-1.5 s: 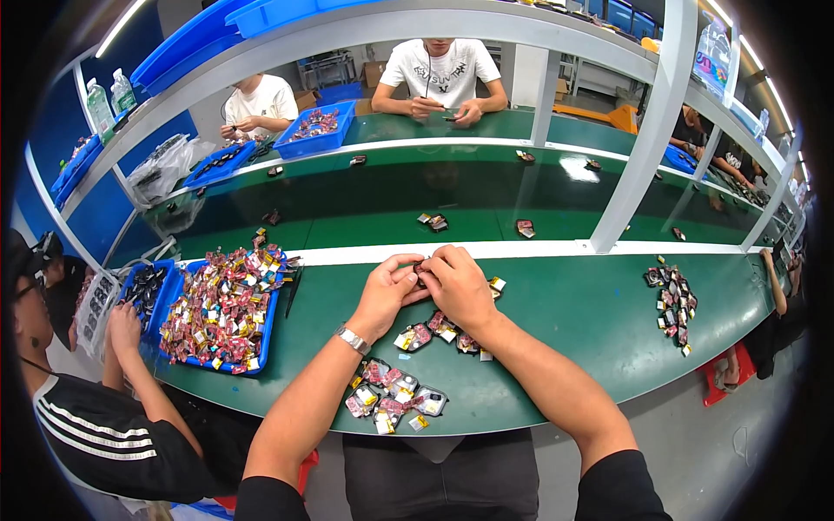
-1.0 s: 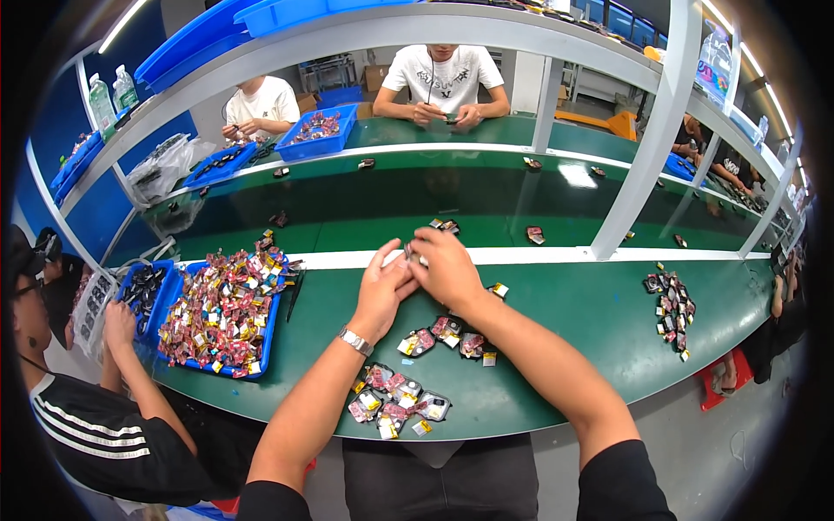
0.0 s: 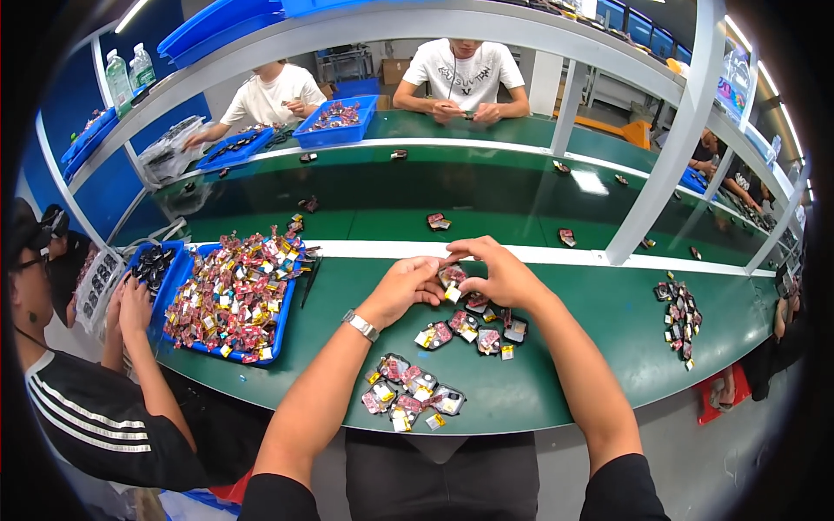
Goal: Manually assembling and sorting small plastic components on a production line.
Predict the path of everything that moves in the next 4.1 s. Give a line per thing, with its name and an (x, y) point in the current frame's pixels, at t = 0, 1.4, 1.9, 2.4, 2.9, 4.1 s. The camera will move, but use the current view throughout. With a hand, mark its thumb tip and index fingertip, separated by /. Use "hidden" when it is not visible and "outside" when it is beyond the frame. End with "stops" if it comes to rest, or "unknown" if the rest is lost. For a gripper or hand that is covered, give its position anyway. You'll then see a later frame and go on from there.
right hand: (467, 289)/(453, 248) (453, 286)/(452, 281) (449, 283)/(446, 276) (448, 284)/(440, 274) (446, 281)/(440, 272) (446, 275)/(448, 267)

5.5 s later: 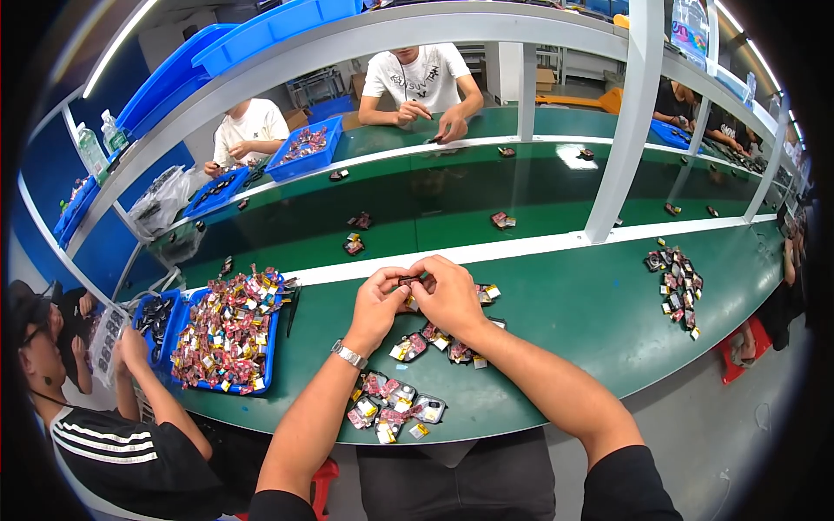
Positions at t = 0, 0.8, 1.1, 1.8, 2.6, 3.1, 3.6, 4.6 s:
black plastic shell with red circuit board: (413, 283) (389, 288) (382, 289) (387, 289) (434, 230) (535, 214) stops
black plastic shell with red circuit board: (353, 244) (353, 244) (353, 244) (353, 244) (353, 244) (385, 236) (367, 292) (384, 289)
left hand: (407, 288)/(409, 274) (409, 290)/(412, 271) (407, 289)/(409, 274) (407, 289)/(410, 274) (380, 270)/(381, 257) (386, 269)/(387, 260) (403, 279)/(417, 268) (408, 289)/(411, 267)
right hand: (417, 284)/(415, 274) (414, 290)/(415, 283) (414, 288)/(414, 281) (414, 291)/(415, 283) (467, 217)/(472, 214) (410, 246)/(420, 219) (421, 296)/(406, 265) (420, 289)/(417, 284)

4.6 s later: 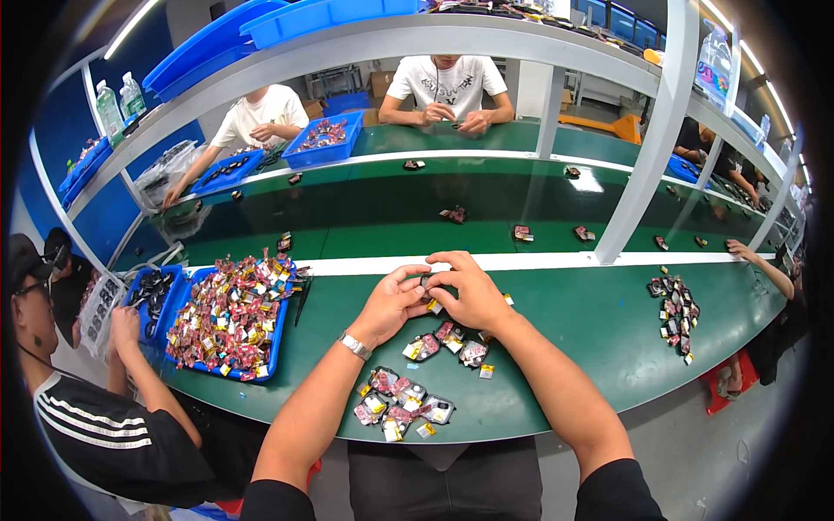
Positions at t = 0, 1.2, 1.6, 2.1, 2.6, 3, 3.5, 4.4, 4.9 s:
black plastic shell with red circuit board: (429, 285) (446, 280) (444, 281) (450, 281) (460, 279) (459, 277) (467, 278) (460, 276) (458, 289)
right hand: (436, 291)/(434, 286) (429, 292)/(427, 284) (426, 289)/(423, 284) (423, 291)/(420, 280) (427, 292)/(422, 283) (431, 282)/(430, 275) (431, 280)/(433, 269) (429, 289)/(428, 283) (433, 281)/(430, 277)

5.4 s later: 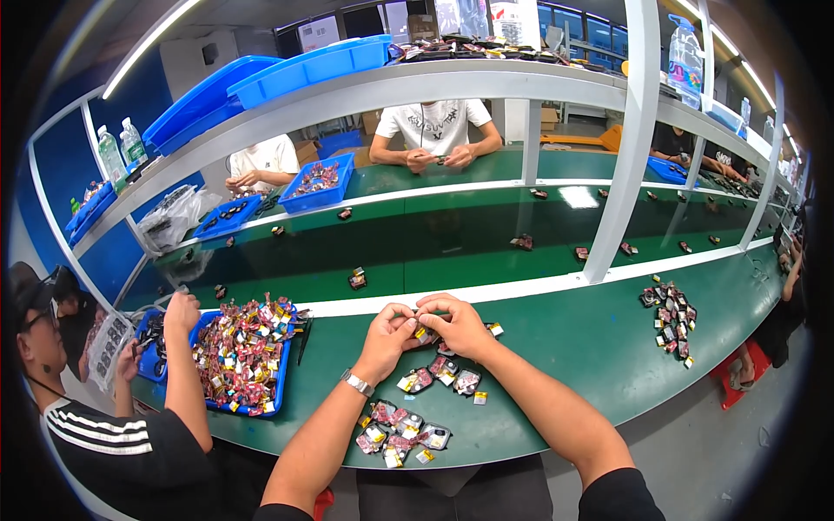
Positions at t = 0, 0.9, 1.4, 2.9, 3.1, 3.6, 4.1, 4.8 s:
black plastic shell with red circuit board: (523, 242) (523, 242) (541, 241) (507, 323) stops
right hand: (423, 318)/(418, 316) (423, 320)/(420, 316) (542, 249)/(558, 229) (432, 331)/(430, 325) (428, 330)/(427, 325) (425, 328)/(425, 320) (424, 328)/(421, 321) (424, 331)/(418, 323)

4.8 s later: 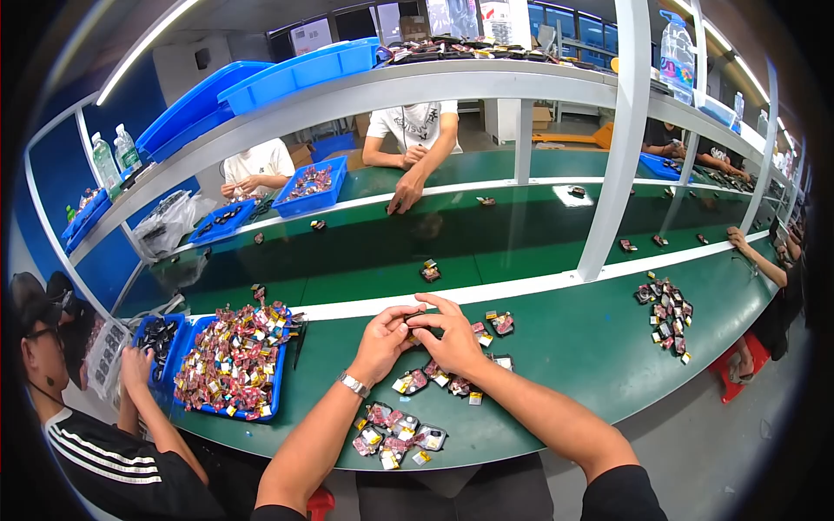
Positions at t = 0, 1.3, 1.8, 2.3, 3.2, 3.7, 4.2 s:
black plastic shell with red circuit board: (416, 322) (416, 322) (417, 321) (464, 301) (556, 259) stops
black plastic shell with red circuit board: (430, 271) (430, 271) (430, 271) (430, 271) (412, 328) stops
right hand: (419, 333)/(412, 325) (424, 322)/(421, 319) (426, 318)/(424, 311) (473, 263)/(487, 249) (428, 329)/(432, 307) (435, 329)/(432, 319) (431, 327)/(431, 323)

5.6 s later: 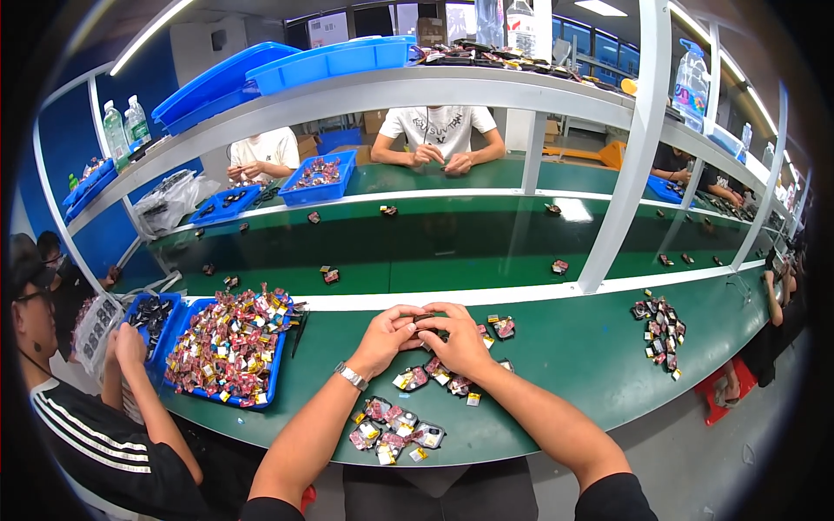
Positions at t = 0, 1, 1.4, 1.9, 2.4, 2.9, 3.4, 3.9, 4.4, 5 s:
black plastic shell with red circuit board: (503, 327) (503, 327) (503, 327) (503, 327) (503, 327) (503, 327) (503, 327) (485, 319) (433, 344) (430, 334)
black plastic shell with red circuit board: (422, 324) (427, 326) (426, 331) (425, 323) (426, 324) (453, 306) (498, 269) stops
left hand: (416, 325)/(422, 312) (415, 323)/(422, 310) (417, 322)/(423, 313) (416, 328)/(422, 312) (419, 325)/(424, 314) (410, 316)/(411, 302) (413, 321)/(417, 310) (418, 324)/(423, 313) (429, 333)/(445, 323) (427, 330)/(436, 320)
right hand: (425, 333)/(421, 325) (429, 321)/(429, 315) (427, 323)/(428, 317) (426, 329)/(427, 320) (426, 327)/(430, 319) (454, 292)/(454, 287) (519, 312)/(525, 311) (489, 312)/(486, 307) (443, 331)/(436, 320) (439, 343)/(439, 334)

